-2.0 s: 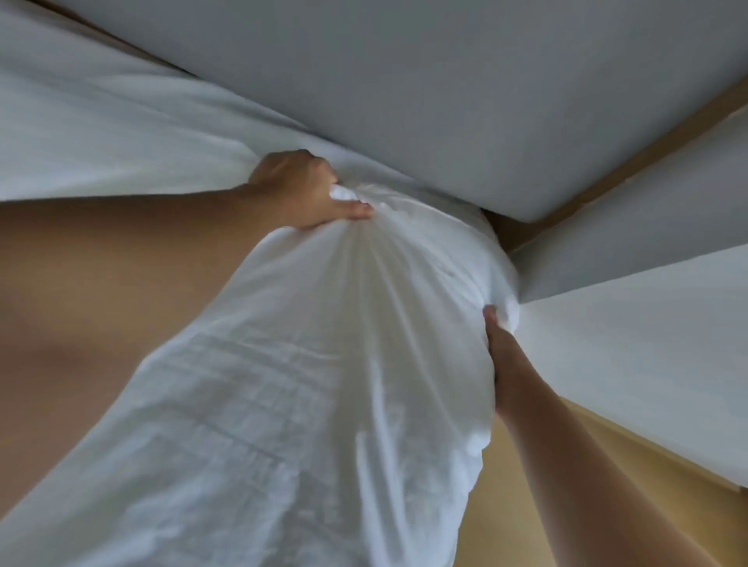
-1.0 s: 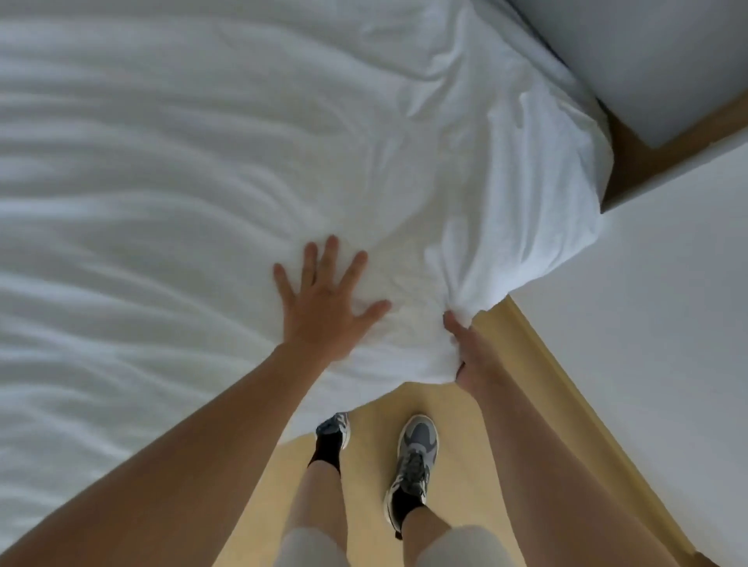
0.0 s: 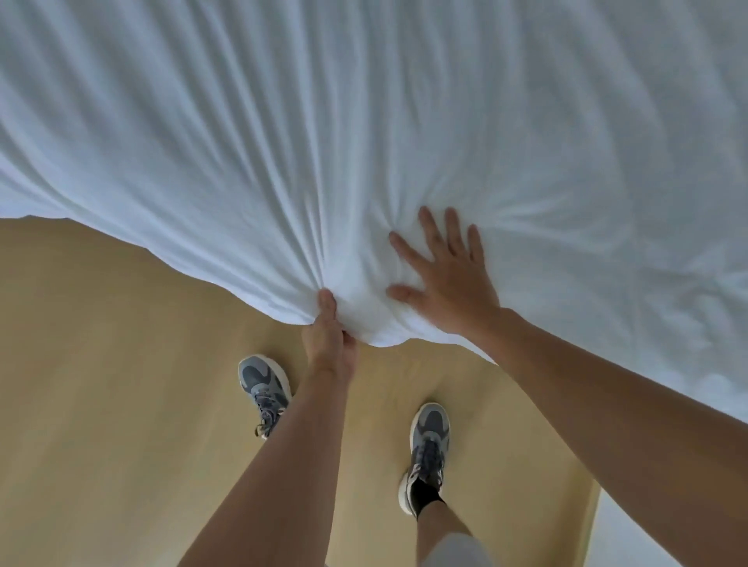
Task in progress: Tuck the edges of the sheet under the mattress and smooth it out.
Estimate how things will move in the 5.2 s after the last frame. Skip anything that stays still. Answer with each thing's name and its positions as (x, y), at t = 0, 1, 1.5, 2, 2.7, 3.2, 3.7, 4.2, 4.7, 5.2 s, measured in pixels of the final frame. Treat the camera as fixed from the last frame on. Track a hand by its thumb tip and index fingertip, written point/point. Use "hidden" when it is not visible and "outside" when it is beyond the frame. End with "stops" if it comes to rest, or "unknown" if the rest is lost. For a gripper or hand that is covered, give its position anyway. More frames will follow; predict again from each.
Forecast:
white bed sheet: (409, 164) (721, 261) (689, 263) (559, 204) (312, 96) (140, 13) outside outside outside outside
left hand: (332, 290)/(340, 293) (605, 325)/(607, 317) (582, 332)/(580, 328) (503, 328)/(494, 324) (224, 211)/(245, 214) (83, 180)/(110, 188) outside outside outside outside
right hand: (390, 285)/(397, 234) outside outside (618, 301)/(650, 278) (304, 195)/(308, 145) (117, 185)/(113, 106) outside outside outside outside

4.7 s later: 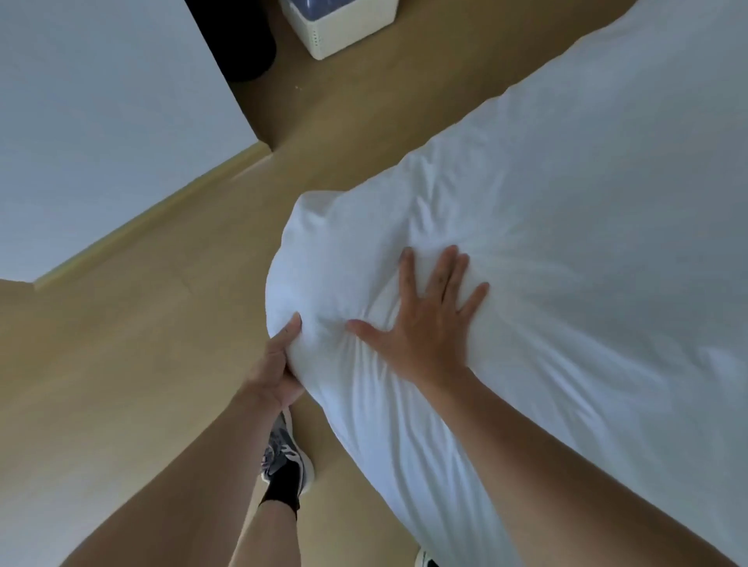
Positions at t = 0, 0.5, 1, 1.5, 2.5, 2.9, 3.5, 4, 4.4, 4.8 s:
white bed sheet: (573, 281) (542, 262) (599, 179) (711, 169) outside outside outside outside outside outside
left hand: (304, 319)/(319, 318) (303, 294)/(307, 313) (420, 186)/(424, 189) (486, 127)/(477, 148) (641, 50)/(638, 62) (601, 67)/(603, 76) (611, 67)/(605, 76) (692, 39)/(678, 67) (670, 43)/(691, 59) (652, 101)/(644, 105)
right hand: (351, 318)/(416, 251) (350, 226)/(409, 196) (408, 211)/(447, 197) (496, 165)/(541, 174) (621, 11)/(702, 31) (687, 65)/(689, 51) (690, 73)/(687, 50) (721, 34)/(729, 26) outside outside

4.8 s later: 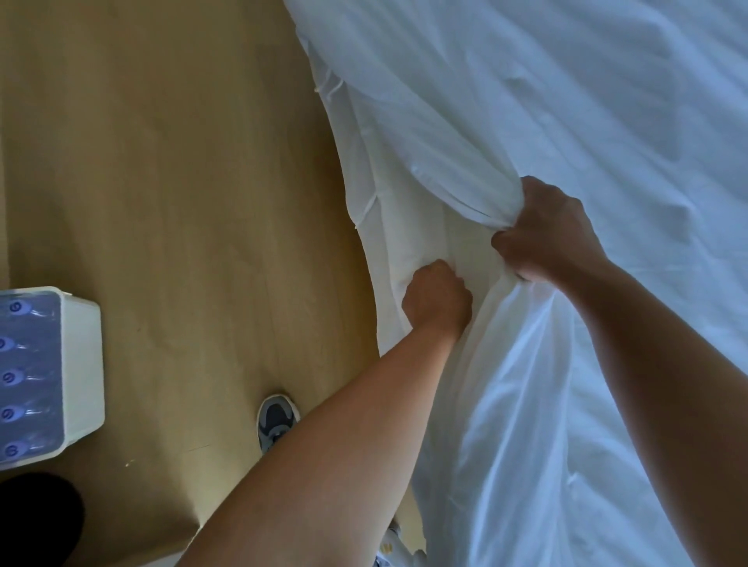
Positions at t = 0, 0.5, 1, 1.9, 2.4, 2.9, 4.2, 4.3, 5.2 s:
white bed sheet: (573, 187) (567, 184) (556, 178) (523, 204) (508, 192) (485, 84) outside outside outside
left hand: (458, 282)/(450, 281) (434, 275)/(399, 267) (382, 273)/(386, 287) unknown
right hand: (516, 233)/(516, 211) (514, 237)/(511, 211) (508, 238)/(506, 214) (336, 249)/(356, 212) (363, 288)/(385, 236) (362, 170)/(388, 129) outside outside outside

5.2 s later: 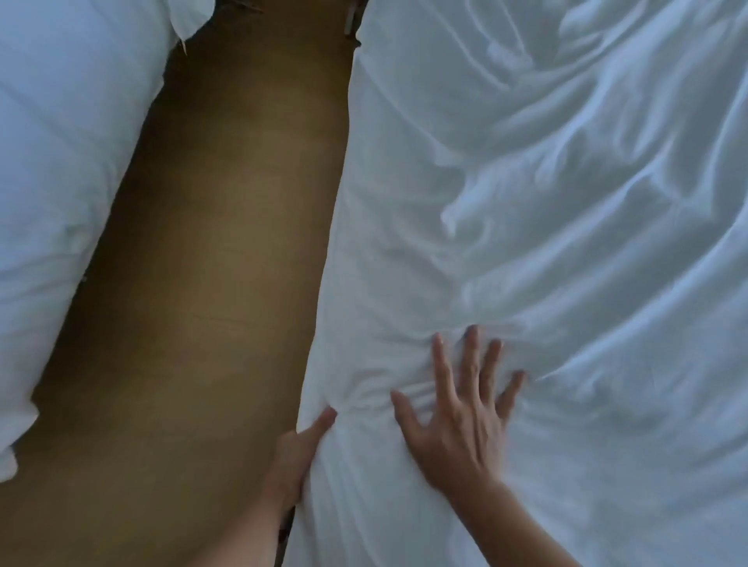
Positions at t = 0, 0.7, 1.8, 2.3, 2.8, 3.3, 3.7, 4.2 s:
white bed sheet: (549, 257) (507, 141) outside outside outside outside outside outside
left hand: (342, 405)/(337, 430) (357, 187)/(357, 219) outside/(403, 21) outside outside outside outside outside
right hand: (400, 397)/(443, 338) (381, 182)/(470, 160) outside outside outside outside outside outside

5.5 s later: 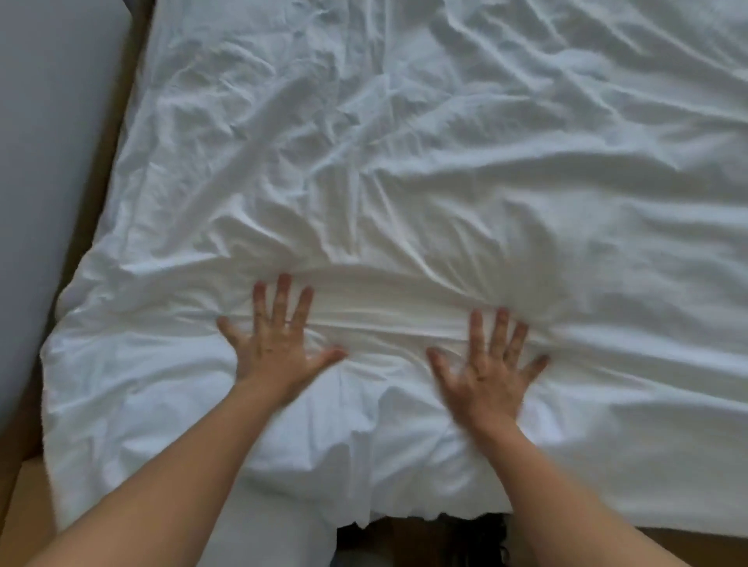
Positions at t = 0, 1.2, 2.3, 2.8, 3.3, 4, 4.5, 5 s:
white bed sheet: (421, 234) (462, 364) (612, 346) outside outside outside outside outside
left hand: (341, 346)/(303, 287) (399, 515)/(385, 493) (625, 506)/(616, 432) outside outside outside outside outside
right hand: (436, 354)/(481, 317) (600, 547)/(568, 541) outside outside outside outside outside outside

